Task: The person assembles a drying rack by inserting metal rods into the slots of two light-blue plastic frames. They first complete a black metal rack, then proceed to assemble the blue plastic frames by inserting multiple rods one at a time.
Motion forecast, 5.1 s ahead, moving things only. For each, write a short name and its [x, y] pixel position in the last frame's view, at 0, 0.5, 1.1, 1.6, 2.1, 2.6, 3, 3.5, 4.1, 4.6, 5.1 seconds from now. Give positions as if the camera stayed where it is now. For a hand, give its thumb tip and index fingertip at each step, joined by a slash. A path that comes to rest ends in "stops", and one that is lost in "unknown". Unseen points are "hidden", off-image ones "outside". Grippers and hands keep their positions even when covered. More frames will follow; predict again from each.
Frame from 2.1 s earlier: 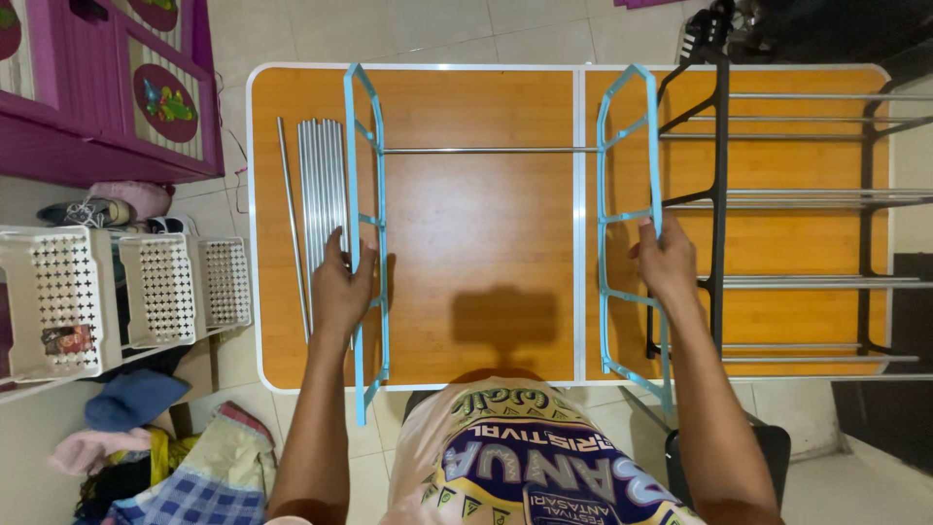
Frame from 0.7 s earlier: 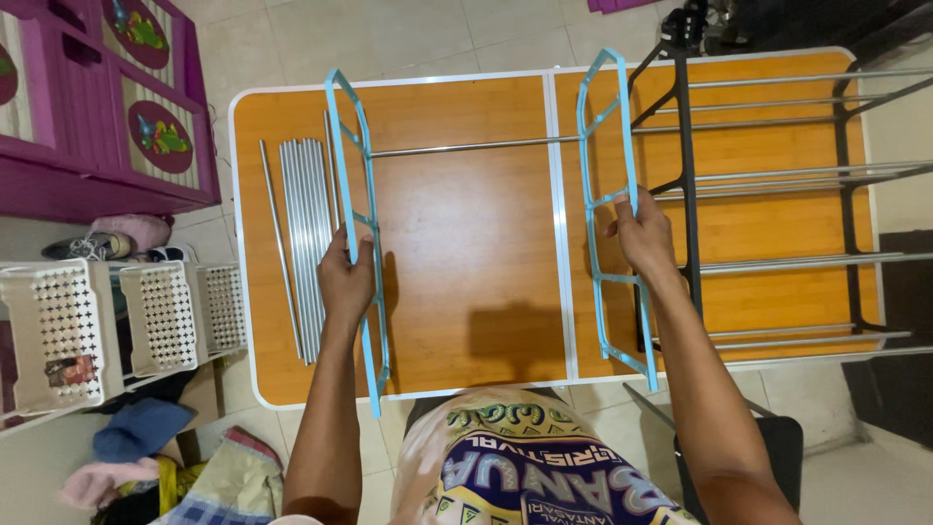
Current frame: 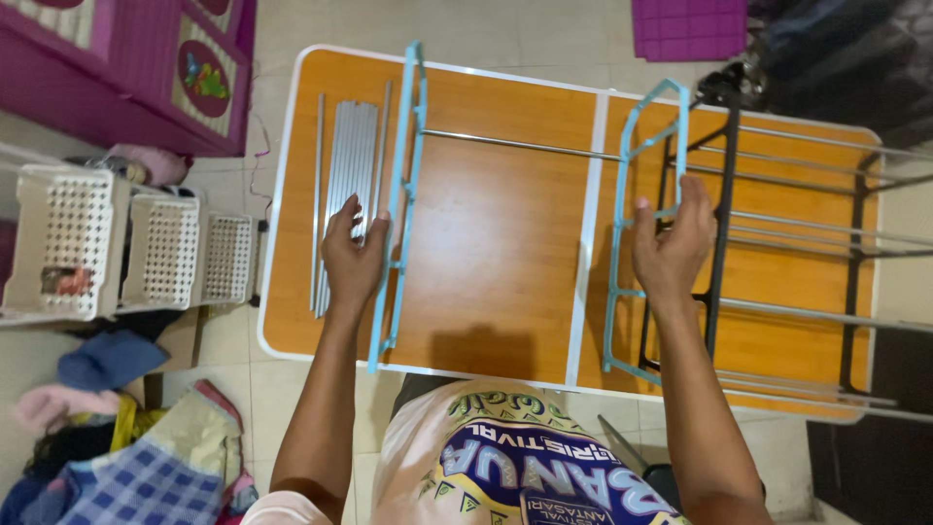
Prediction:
light-blue plastic side frame: [399, 201] [399, 201] [399, 201] [399, 201] [399, 201] [399, 201] [399, 201] [399, 201] [369, 217] stops
silver metal rod: [318, 201] [318, 201] [315, 214] [309, 205] [302, 148] [472, 161] [550, 199] [566, 193] [559, 154] [536, 137] [532, 139]
left hand: [385, 217]/[354, 197] [336, 273]/[289, 255] [314, 286]/[297, 277] [299, 279]/[301, 289] [239, 234]/[239, 255] [389, 175]/[351, 187] [486, 188]/[439, 188] [427, 132]/[404, 106] [382, 114]/[385, 124] [376, 117]/[386, 133] [377, 118]/[387, 136]
right hand: [644, 201]/[682, 177] [415, 170]/[425, 124] [330, 152]/[331, 146] [314, 163]/[311, 157] [326, 124]/[325, 115] [489, 170]/[511, 163] [551, 207]/[577, 212] [560, 195]/[585, 204] [539, 156]/[564, 163] [516, 140]/[540, 144] [514, 140]/[539, 144]

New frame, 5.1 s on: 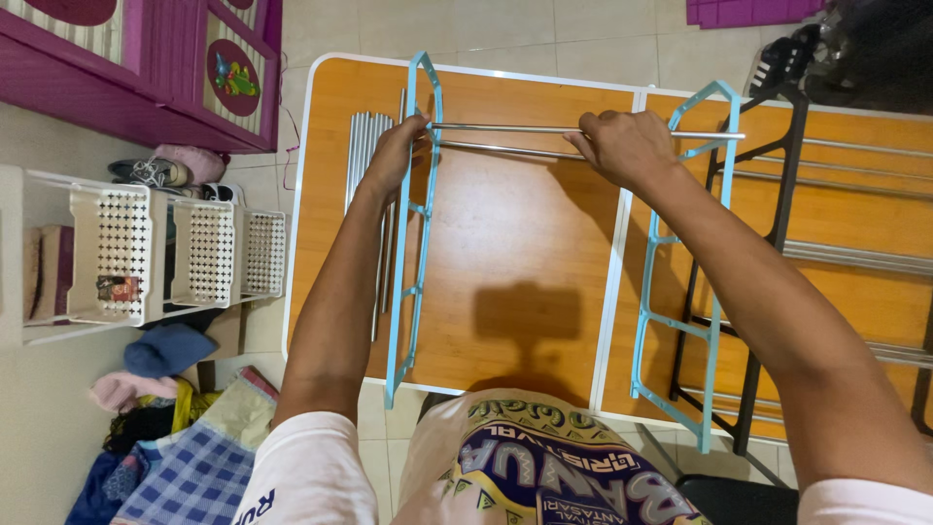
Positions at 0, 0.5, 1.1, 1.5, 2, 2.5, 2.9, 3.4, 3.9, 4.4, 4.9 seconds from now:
light-blue plastic side frame: [685, 251] [685, 251] [685, 251] [685, 251] [685, 251] [685, 251] [709, 239] [715, 235] [722, 230] [715, 228] [713, 230]
silver metal rod: [588, 131] [580, 135] [576, 141] [578, 139] [581, 137] [586, 130] [586, 130] [582, 124] [569, 132] [558, 131] [555, 133]
left hand: [423, 116]/[432, 133] [423, 117]/[435, 129] [433, 126]/[437, 133] [434, 119]/[440, 133] [432, 119]/[428, 122] [489, 113]/[468, 67] [565, 130]/[558, 84] [681, 136]/[681, 102] [683, 143]/[691, 138] [675, 136]/[686, 128] [681, 139]/[683, 138]
right hand: [569, 135]/[596, 137] [569, 139]/[591, 145] [567, 144]/[590, 149] [569, 148]/[591, 142] [591, 137]/[604, 111] [769, 138]/[789, 133] [750, 142]/[755, 141] [753, 136]/[739, 139] [745, 131]/[733, 137] [749, 127]/[735, 128] [740, 127]/[721, 132]

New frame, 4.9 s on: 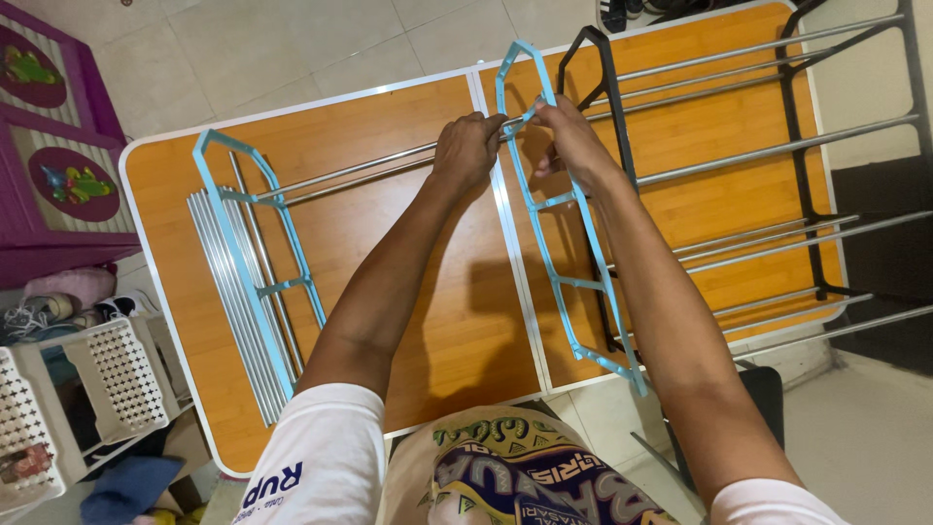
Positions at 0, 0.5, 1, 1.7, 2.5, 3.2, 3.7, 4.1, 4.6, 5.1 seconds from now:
light-blue plastic side frame: [563, 209] [559, 215] [556, 216] [549, 247] stops
silver metal rod: [391, 157] [395, 152] [394, 154] [383, 177] stops
silver metal rod: hidden hidden hidden hidden hidden hidden [224, 345] [218, 341] [209, 340] [100, 358]
left hand: [500, 130]/[504, 126] [506, 132]/[514, 126] [505, 133]/[512, 128] [454, 170]/[434, 129] [244, 361]/[167, 341] [235, 418]/[188, 420] [244, 405]/[237, 404] [235, 403]/[244, 405] [236, 403]/[241, 407] [111, 447]/[130, 457]
right hand: [543, 104]/[535, 109] [538, 110]/[534, 118] [538, 108]/[531, 116] [556, 129]/[591, 95] [369, 226]/[380, 165] [166, 300]/[127, 288] [206, 272]/[206, 264] [209, 277]/[206, 271] [210, 291]/[204, 283] [136, 327]/[137, 314]

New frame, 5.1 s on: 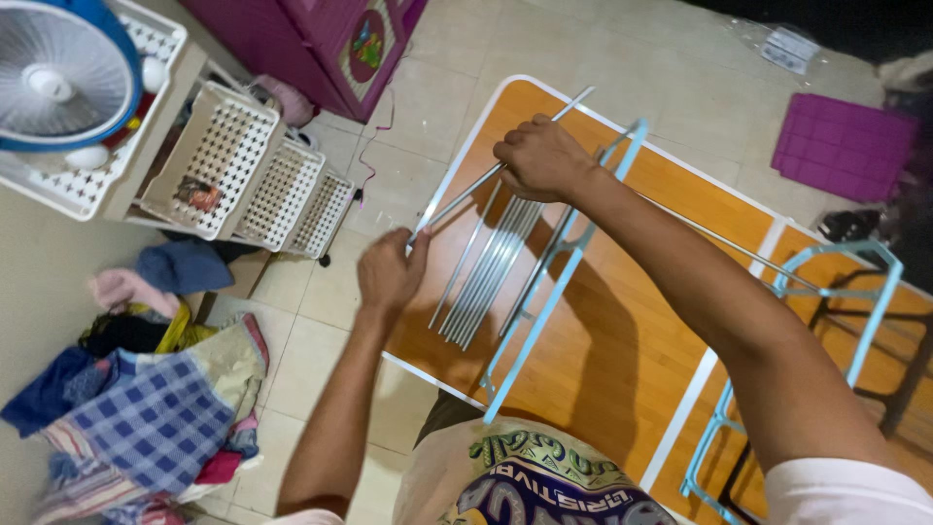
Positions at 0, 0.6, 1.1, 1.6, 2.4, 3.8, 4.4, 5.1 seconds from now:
light-blue plastic side frame: [561, 270] [561, 270] [561, 270] [529, 236] [532, 237] [534, 239] [541, 239] [562, 230]
silver metal rod: [493, 171] [733, 245] [791, 287] [797, 254] [782, 211] [737, 208] [746, 207] [758, 207]
left hand: [426, 228]/[412, 245] [652, 223]/[598, 221] [715, 229]/[675, 216] [604, 165]/[586, 123] [598, 157]/[602, 133] [596, 160]/[599, 135] [614, 160]/[602, 117] [721, 196]/[732, 152]
right hand: [512, 172]/[520, 164] [698, 246]/[717, 250] [763, 278]/[776, 288] [776, 246]/[792, 262] [751, 203]/[769, 215] [724, 207]/[731, 224] [733, 220]/[753, 210] [895, 267]/outside

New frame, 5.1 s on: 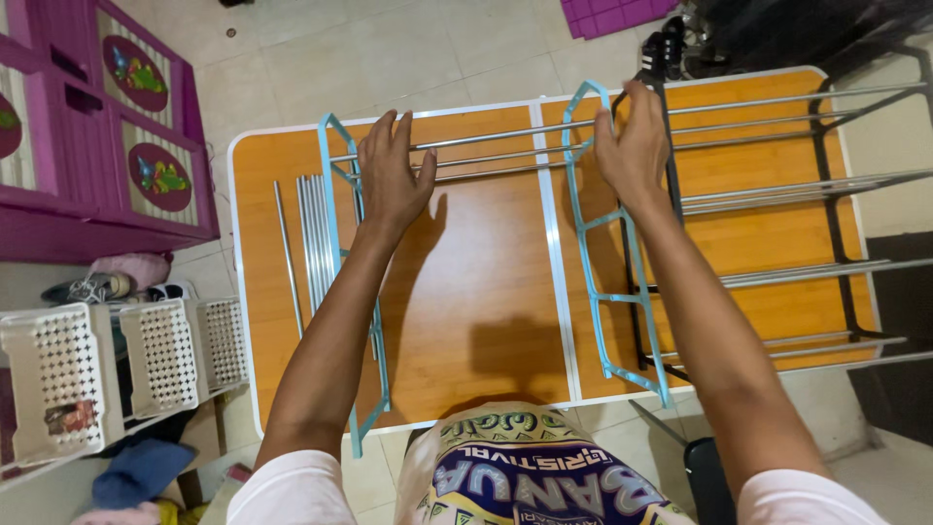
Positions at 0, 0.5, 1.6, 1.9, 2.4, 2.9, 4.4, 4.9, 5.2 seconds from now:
light-blue plastic side frame: [609, 233] [609, 227] [607, 227] [607, 226] [608, 227] [603, 230] [577, 253] stops
silver metal rod: [466, 140] [471, 135] [466, 139] [466, 138] [465, 139] [461, 142] [440, 156] stops
left hand: [431, 152]/[407, 113] [512, 140]/[497, 100] [580, 127]/[582, 119] [582, 127]/[584, 120] [580, 127]/[582, 121] [577, 129]/[581, 122] [340, 308]/[280, 285] [275, 354]/[236, 347] [289, 359]/[260, 354]
right hand: [602, 112]/[625, 85] [609, 119]/[607, 113] [609, 122]/[600, 121] [609, 121]/[598, 124] [609, 120]/[598, 122] [602, 122]/[594, 120] [399, 203]/[402, 159] [266, 246]/[241, 229] [283, 225]/[272, 224]

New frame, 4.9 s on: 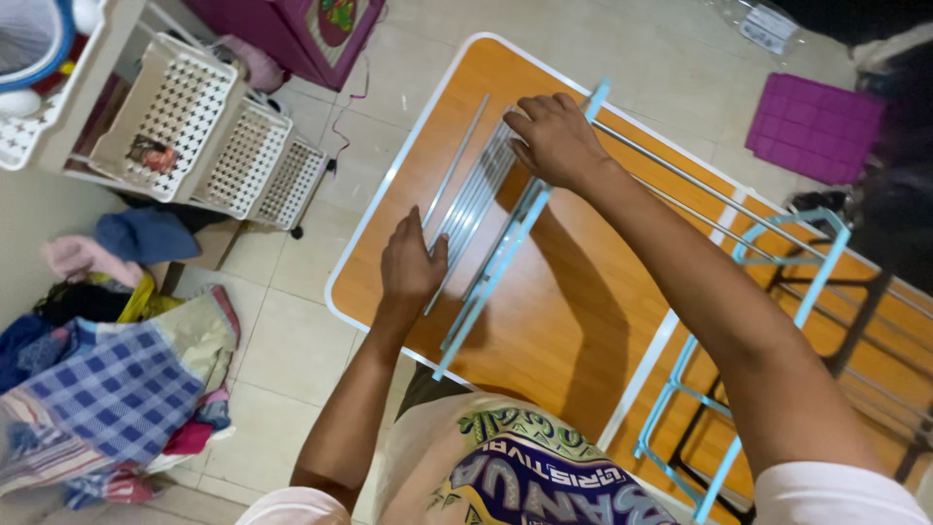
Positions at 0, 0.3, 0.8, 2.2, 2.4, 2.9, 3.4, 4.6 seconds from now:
light-blue plastic side frame: [520, 230] [520, 230] [520, 230] [520, 230] [520, 230] [520, 230] [513, 202] [519, 208]
silver metal rod: [445, 182] [452, 191] [457, 191] [586, 160] [661, 203] [708, 260] [689, 258] [633, 265]
left hand: [442, 237]/[414, 206] [429, 247]/[407, 225] [428, 244]/[417, 247] [547, 162]/[510, 167] [641, 193]/[596, 185] [675, 226]/[643, 204] [555, 163]/[518, 138] [557, 168]/[529, 206]
right hand: [514, 146]/[508, 119] [506, 137]/[493, 129] [478, 149]/[474, 141] [652, 170]/[669, 172] [686, 218]/[713, 224] [719, 261]/[734, 274] [694, 257]/[709, 268] [621, 258]/[633, 265]

